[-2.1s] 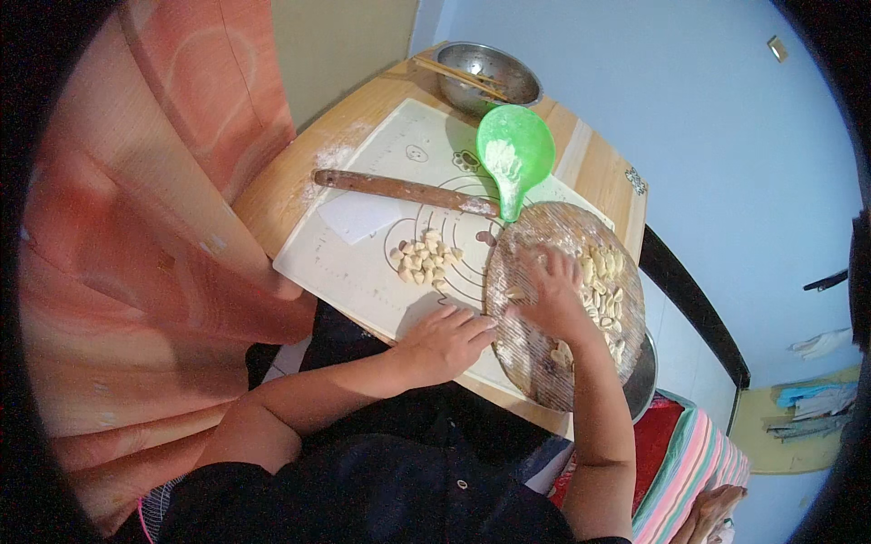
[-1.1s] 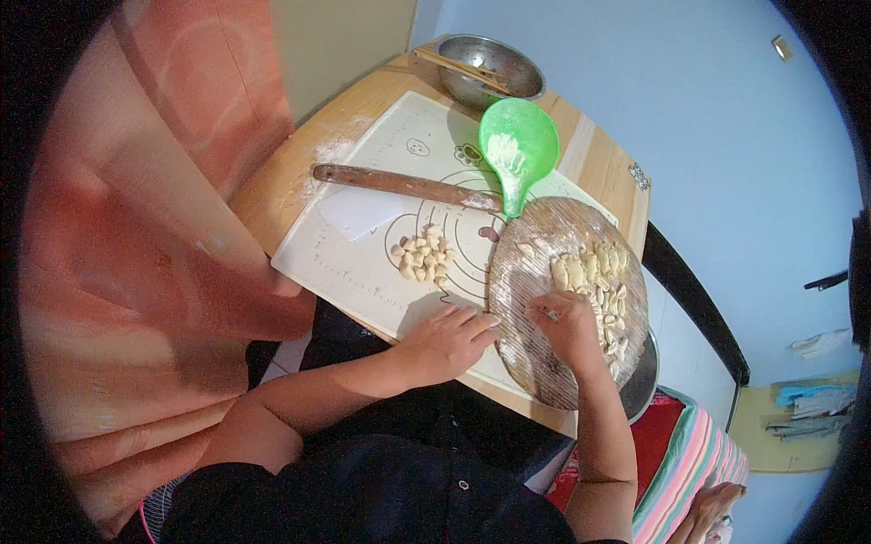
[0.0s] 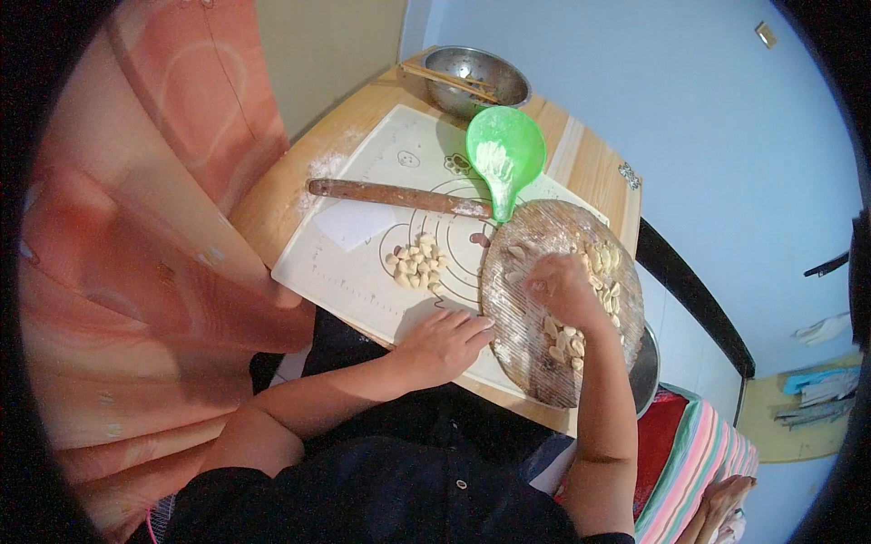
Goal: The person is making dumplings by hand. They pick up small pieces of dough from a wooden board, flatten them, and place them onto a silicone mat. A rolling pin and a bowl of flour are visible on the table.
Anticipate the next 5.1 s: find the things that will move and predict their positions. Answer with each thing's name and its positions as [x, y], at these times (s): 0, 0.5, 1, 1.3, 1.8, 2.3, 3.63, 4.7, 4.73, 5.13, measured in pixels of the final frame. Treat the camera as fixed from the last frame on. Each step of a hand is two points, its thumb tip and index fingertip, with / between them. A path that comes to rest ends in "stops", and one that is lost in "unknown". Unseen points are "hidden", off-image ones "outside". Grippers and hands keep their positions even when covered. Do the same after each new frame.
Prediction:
small dough piece: hidden hidden [517, 278] [529, 311] [510, 301] [547, 272] hidden hidden hidden hidden
small dough piece: hidden hidden hidden hidden hidden hidden [536, 286] [512, 294] [512, 294] [543, 301]
right hand: [533, 291]/[524, 267] [470, 267]/[466, 249] [497, 274]/[497, 261] [518, 318]/[519, 300] [509, 307]/[519, 219] [532, 280]/[534, 247] [516, 282]/[515, 269] [521, 265]/[537, 210] [527, 259]/[541, 212] [528, 294]/[523, 282]

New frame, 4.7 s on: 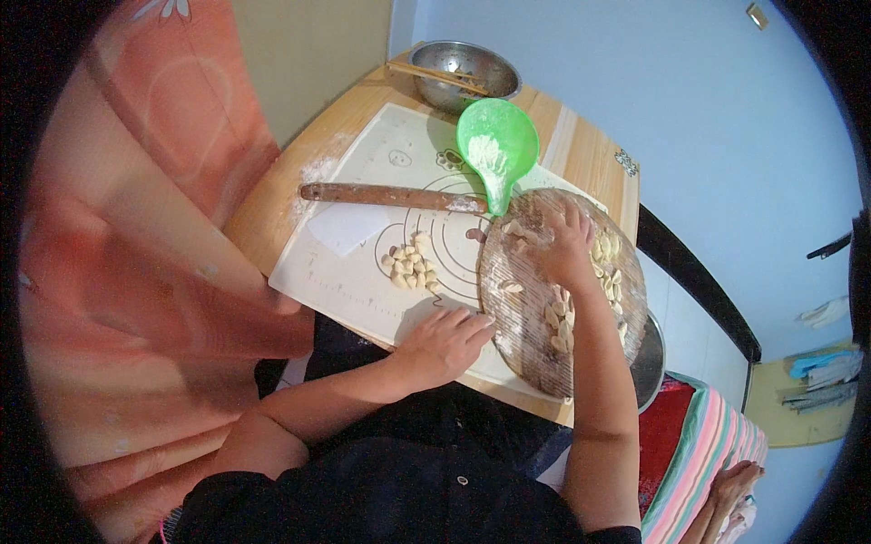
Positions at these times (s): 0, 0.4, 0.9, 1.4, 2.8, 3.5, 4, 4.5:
small dough piece: [512, 288] [543, 294] hidden hidden hidden hidden hidden hidden
small dough piece: hidden hidden hidden hidden hidden [430, 267] [553, 301] [525, 327]
right hand: [525, 252]/[537, 203] [528, 288]/[522, 276] [447, 255]/[423, 238] [491, 250]/[491, 240] [541, 299]/[534, 283] [434, 265]/[442, 259] [533, 298]/[536, 292] [527, 332]/[527, 315]

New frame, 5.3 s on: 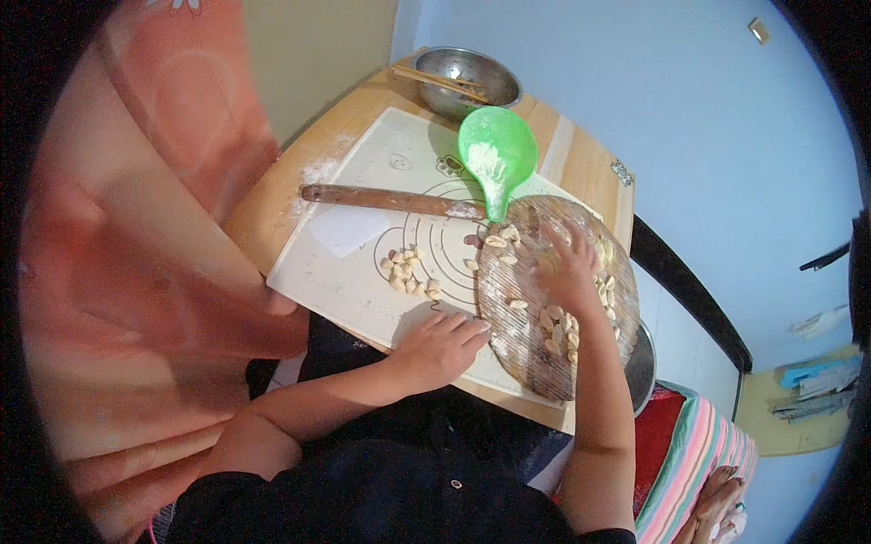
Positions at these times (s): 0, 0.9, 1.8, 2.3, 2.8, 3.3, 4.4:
small dough piece: [471, 264] [470, 268] [521, 307] [568, 277] hidden hidden hidden
small dough piece: hidden hidden hidden hidden [433, 294] [439, 293] [543, 320]
left hand: [471, 350]/[484, 335] [470, 353]/[482, 337] [470, 353]/[484, 336] [470, 351]/[485, 334] [472, 358]/[481, 345] [476, 375]/[490, 361] [495, 318]/[510, 278]
right hand: [539, 276]/[543, 229] [473, 270]/[474, 268] [522, 310]/[542, 235] [550, 276]/[556, 257] [493, 296]/[486, 276] [458, 292]/[448, 280] [536, 322]/[536, 314]

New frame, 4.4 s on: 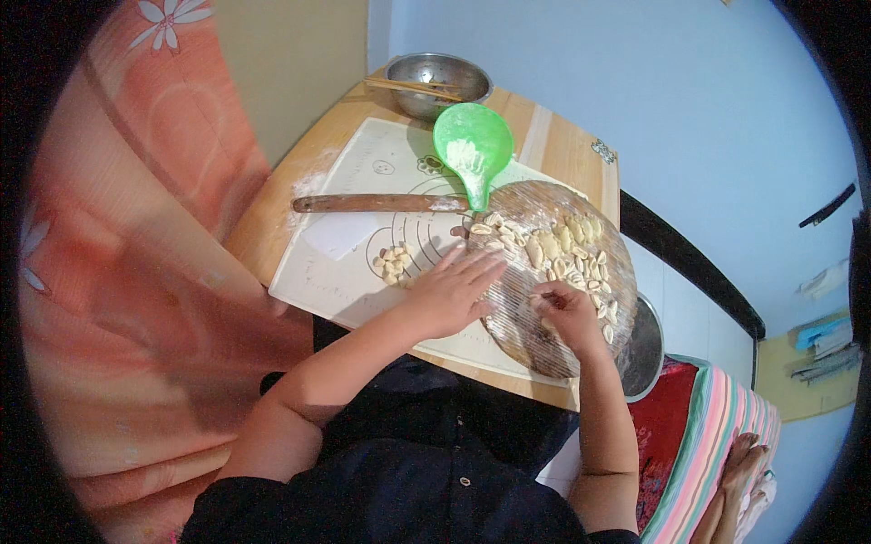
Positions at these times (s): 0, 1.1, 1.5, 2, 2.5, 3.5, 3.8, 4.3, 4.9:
small dough piece: [539, 301] [499, 288] hidden hidden hidden hidden hidden hidden hidden
small dough piece: hidden hidden hidden [425, 275] [539, 298] [518, 283] hidden hidden hidden
small dough piece: hidden hidden hidden hidden hidden hidden hidden [420, 251] [507, 317]
left hand: [492, 303]/[502, 263] [468, 328]/[479, 298] [467, 330]/[479, 310] [467, 336]/[462, 331] [469, 334]/[474, 320] [466, 333]/[476, 315] [468, 334]/[478, 316] [464, 341]/[463, 332] [465, 333]/[473, 318]
right hand: [533, 304]/[533, 297] [520, 271]/[528, 225] [528, 256]/[544, 220] [435, 278]/[427, 265] [525, 301]/[526, 291] [523, 293]/[530, 236] [524, 255]/[522, 222] [426, 251]/[421, 242] [504, 320]/[507, 311]

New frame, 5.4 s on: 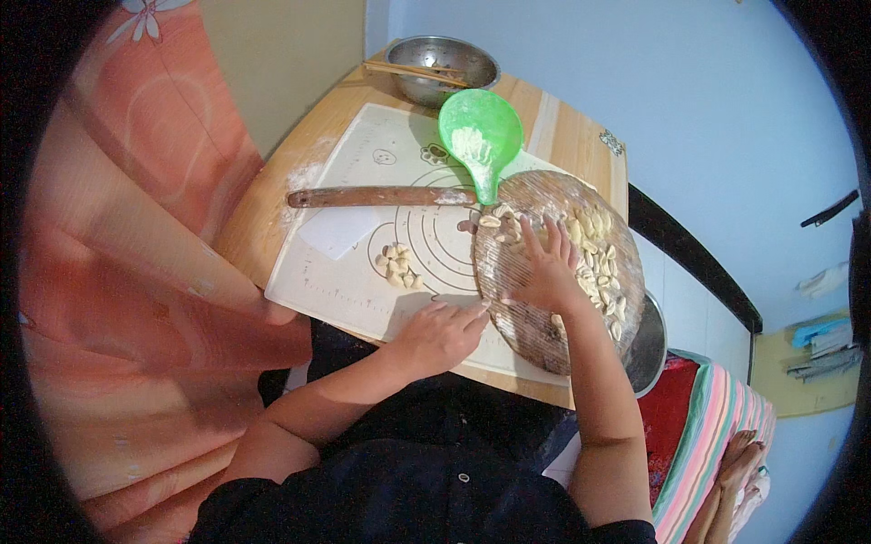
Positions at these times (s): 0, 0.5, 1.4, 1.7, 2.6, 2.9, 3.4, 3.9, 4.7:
small dough piece: [508, 298] [522, 269] hidden hidden hidden hidden hidden hidden hidden
small dough piece: hidden hidden hidden [420, 256] [543, 313] [530, 309] [529, 282] hidden hidden
right hand: [510, 300]/[523, 218] [543, 269]/[545, 250] [414, 255]/[396, 246] [430, 252]/[422, 247] [532, 315]/[534, 311] [528, 313]/[540, 246] [537, 272]/[556, 215] [547, 259]/[563, 217] [483, 248]/[479, 239]

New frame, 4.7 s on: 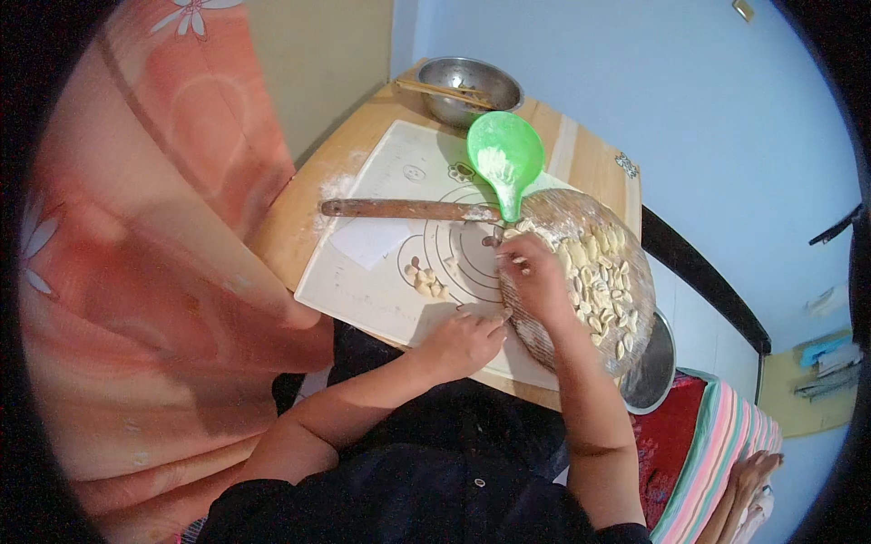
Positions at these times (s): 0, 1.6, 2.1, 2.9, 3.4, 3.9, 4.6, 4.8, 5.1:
small dough piece: [521, 265] [529, 319] hidden hidden hidden hidden hidden hidden hidden
small dough piece: [450, 264] [450, 264] [476, 259] [582, 320] [546, 321] [550, 288] hidden hidden hidden
small dough piece: hidden hidden hidden hidden hidden hidden [438, 289] [444, 290] [532, 281]
right hand: [505, 263]/[502, 253] [542, 319]/[549, 263] [484, 268]/[475, 252] [567, 311]/[564, 303] [545, 322]/[558, 255] [546, 296]/[567, 232] [478, 300]/[466, 280] [453, 294]/[447, 279] [509, 281]/[511, 273]

